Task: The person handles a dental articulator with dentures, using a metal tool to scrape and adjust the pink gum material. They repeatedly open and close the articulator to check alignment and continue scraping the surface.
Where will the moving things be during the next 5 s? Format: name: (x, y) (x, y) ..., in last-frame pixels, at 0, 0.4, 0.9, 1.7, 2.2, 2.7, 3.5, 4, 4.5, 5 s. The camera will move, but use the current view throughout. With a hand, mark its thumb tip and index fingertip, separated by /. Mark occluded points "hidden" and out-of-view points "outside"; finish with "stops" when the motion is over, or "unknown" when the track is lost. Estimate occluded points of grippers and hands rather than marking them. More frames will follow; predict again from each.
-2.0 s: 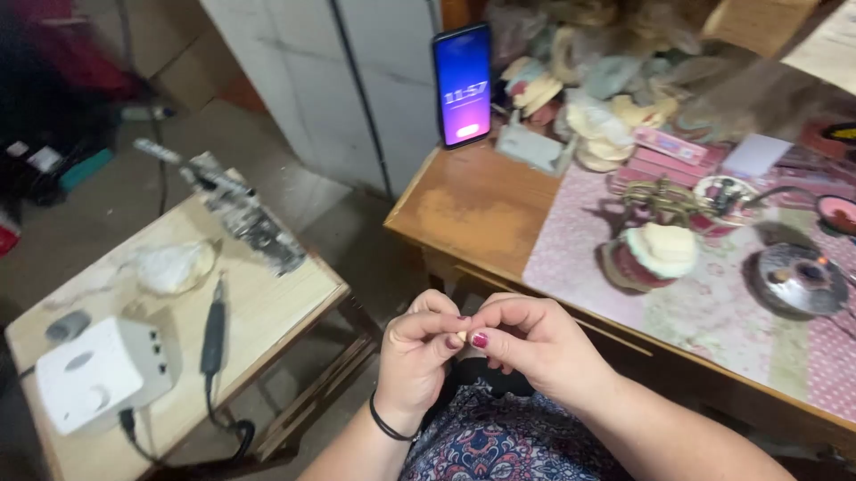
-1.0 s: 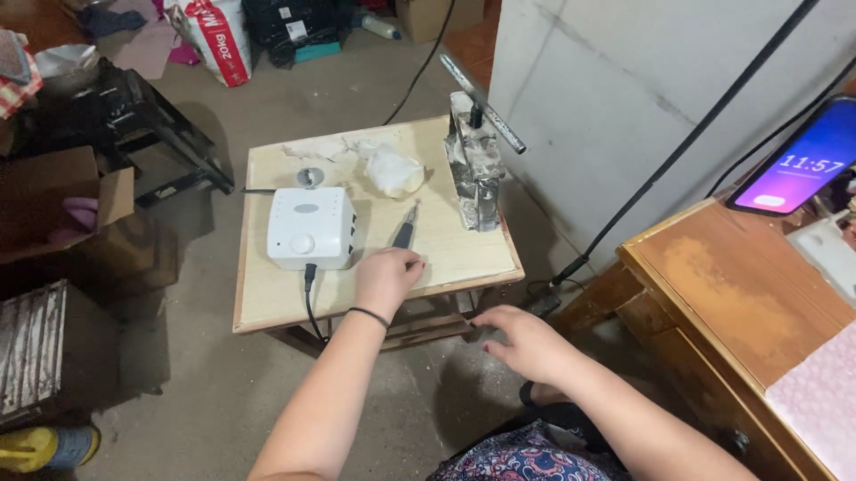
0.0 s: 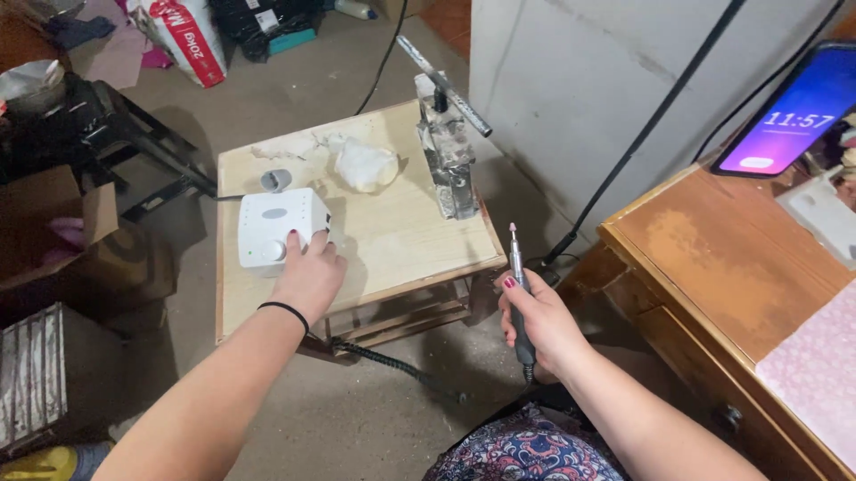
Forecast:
dark corded rotary handpiece: (520, 305) (522, 303) (528, 330) stops
left hand: (323, 272)/(329, 270) (438, 281)/(439, 277) (516, 319)/(517, 307) (522, 323)/(522, 314) (522, 316)/(520, 312) (523, 315)/(522, 311) (521, 314)/(520, 312) (526, 311)/(523, 307) stops
right hand: (505, 276)/(496, 283) (511, 304)/(504, 277) (507, 326)/(536, 338) (513, 326)/(532, 339) (515, 324)/(538, 336) (519, 322)/(540, 336) (519, 323)/(538, 332) stops

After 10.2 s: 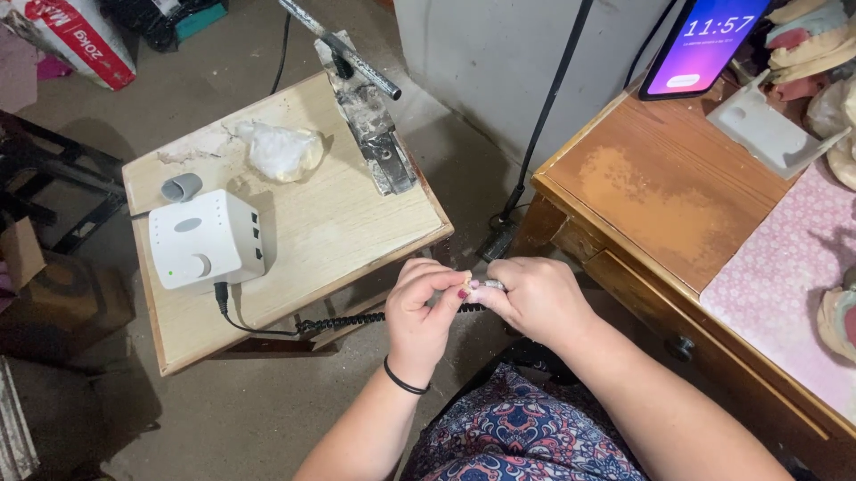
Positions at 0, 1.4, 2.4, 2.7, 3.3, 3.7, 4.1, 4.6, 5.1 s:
dark corded rotary handpiece: (494, 285) (495, 283) (493, 285) (493, 283) (515, 283) (512, 282) (500, 269) (497, 262) (498, 260)
left hand: (467, 281)/(466, 275) (469, 277)/(469, 272) (467, 278)/(465, 272) (464, 276)/(462, 270) (474, 282)/(477, 273) (471, 282)/(474, 272) (411, 278)/(412, 280) (252, 274)/(267, 269) (455, 350)/(459, 348)
right hand: (471, 291)/(494, 286) (472, 283)/(490, 294) (474, 286)/(488, 295) (472, 284)/(488, 288) (479, 279)/(481, 285) (480, 279)/(480, 285) (484, 302)/(501, 269) (481, 295)/(498, 264) (460, 265)/(480, 255)

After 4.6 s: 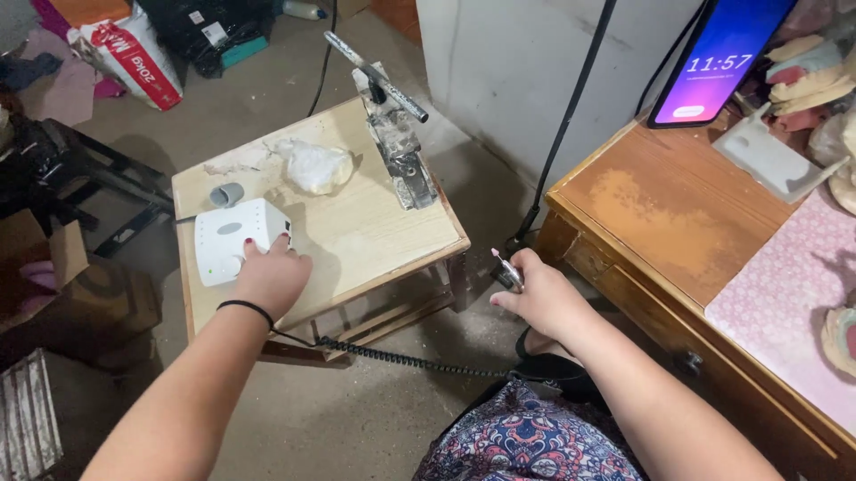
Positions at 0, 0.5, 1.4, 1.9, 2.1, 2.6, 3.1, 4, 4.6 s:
dark corded rotary handpiece: (511, 277) (512, 274) (349, 240) (349, 240) (349, 240) (349, 240) (349, 240) hidden hidden
dental articulator with dentures: (841, 334) (841, 334) (841, 334) (841, 334) (841, 334) (841, 334) (841, 334) outside outside
left hand: (283, 275)/(296, 272) (469, 354)/(472, 352) (426, 266)/(425, 259) (468, 279)/(471, 269) (416, 268)/(416, 268) (550, 274)/(552, 263) (810, 294)/(812, 287) outside outside
right hand: (495, 303)/(512, 275) (476, 273)/(495, 264) (487, 291)/(486, 279) (494, 320)/(474, 297) (577, 277)/(609, 219) (529, 256)/(536, 187) outside outside outside

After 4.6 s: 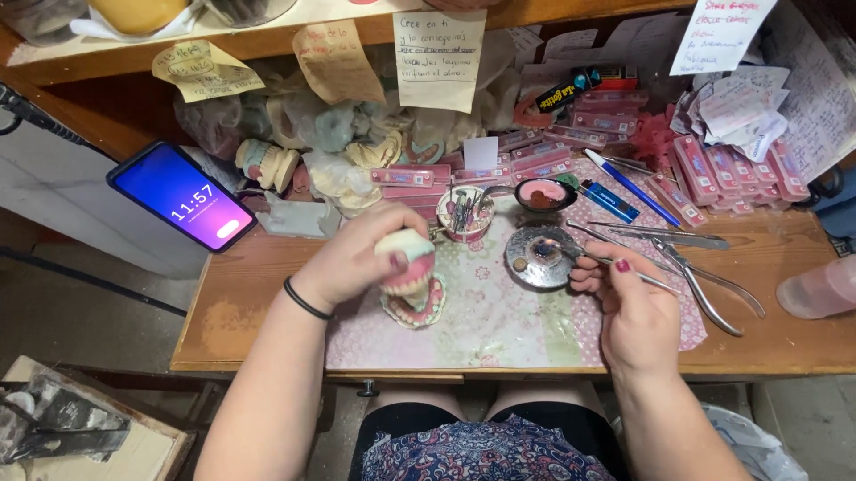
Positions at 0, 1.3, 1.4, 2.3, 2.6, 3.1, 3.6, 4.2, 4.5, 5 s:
dental articulator with dentures: (411, 270) (409, 258) (410, 259) (436, 240) stops
slim metal wax carving tool: (618, 267) (612, 275) (614, 274) (611, 274) (613, 272) (612, 272) (610, 272) (611, 273) (610, 272) (521, 318)
left hand: (411, 263)/(427, 239) (416, 225)/(405, 211) (421, 221)/(408, 210) (456, 202)/(451, 185) (451, 203)/(447, 190) (447, 207)/(442, 199) (451, 202)/(446, 198) (451, 206)/(445, 201) (452, 203)/(445, 199) (451, 206)/(451, 202)
right hand: (615, 261)/(591, 247) (617, 275)/(593, 260) (618, 275)/(594, 260) (617, 278)/(596, 262) (619, 277)/(599, 259) (621, 276)/(600, 263) (618, 276)/(599, 262) (617, 278)/(598, 262) (618, 279)/(598, 262) (532, 327)/(509, 316)

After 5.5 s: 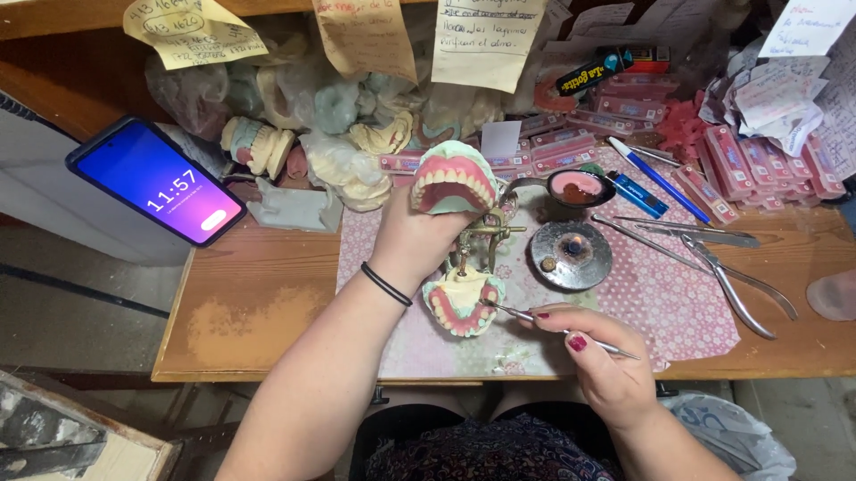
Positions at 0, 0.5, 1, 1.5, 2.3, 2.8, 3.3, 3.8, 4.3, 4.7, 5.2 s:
slim metal wax carving tool: (559, 330) (563, 330) (565, 329) (567, 332) (566, 338) (565, 342) (571, 342) (569, 340) (604, 326) (668, 250) (657, 257)
left hand: (477, 204)/(473, 200) (478, 205)/(472, 204) (475, 202)/(464, 210) (476, 201)/(469, 187) (473, 202)/(469, 189) (474, 200)/(470, 180) (473, 200)/(464, 189) (476, 197)/(466, 185) (480, 208)/(473, 202) stops
right hand: (571, 337)/(544, 324) (574, 336)/(548, 324) (577, 337)/(551, 324) (579, 339)/(553, 326) (578, 350)/(547, 336) (577, 355)/(547, 343) (581, 356)/(553, 342) (579, 354)/(551, 342) (606, 332)/(582, 315) (673, 256)/(652, 237) (656, 306)/(656, 271)

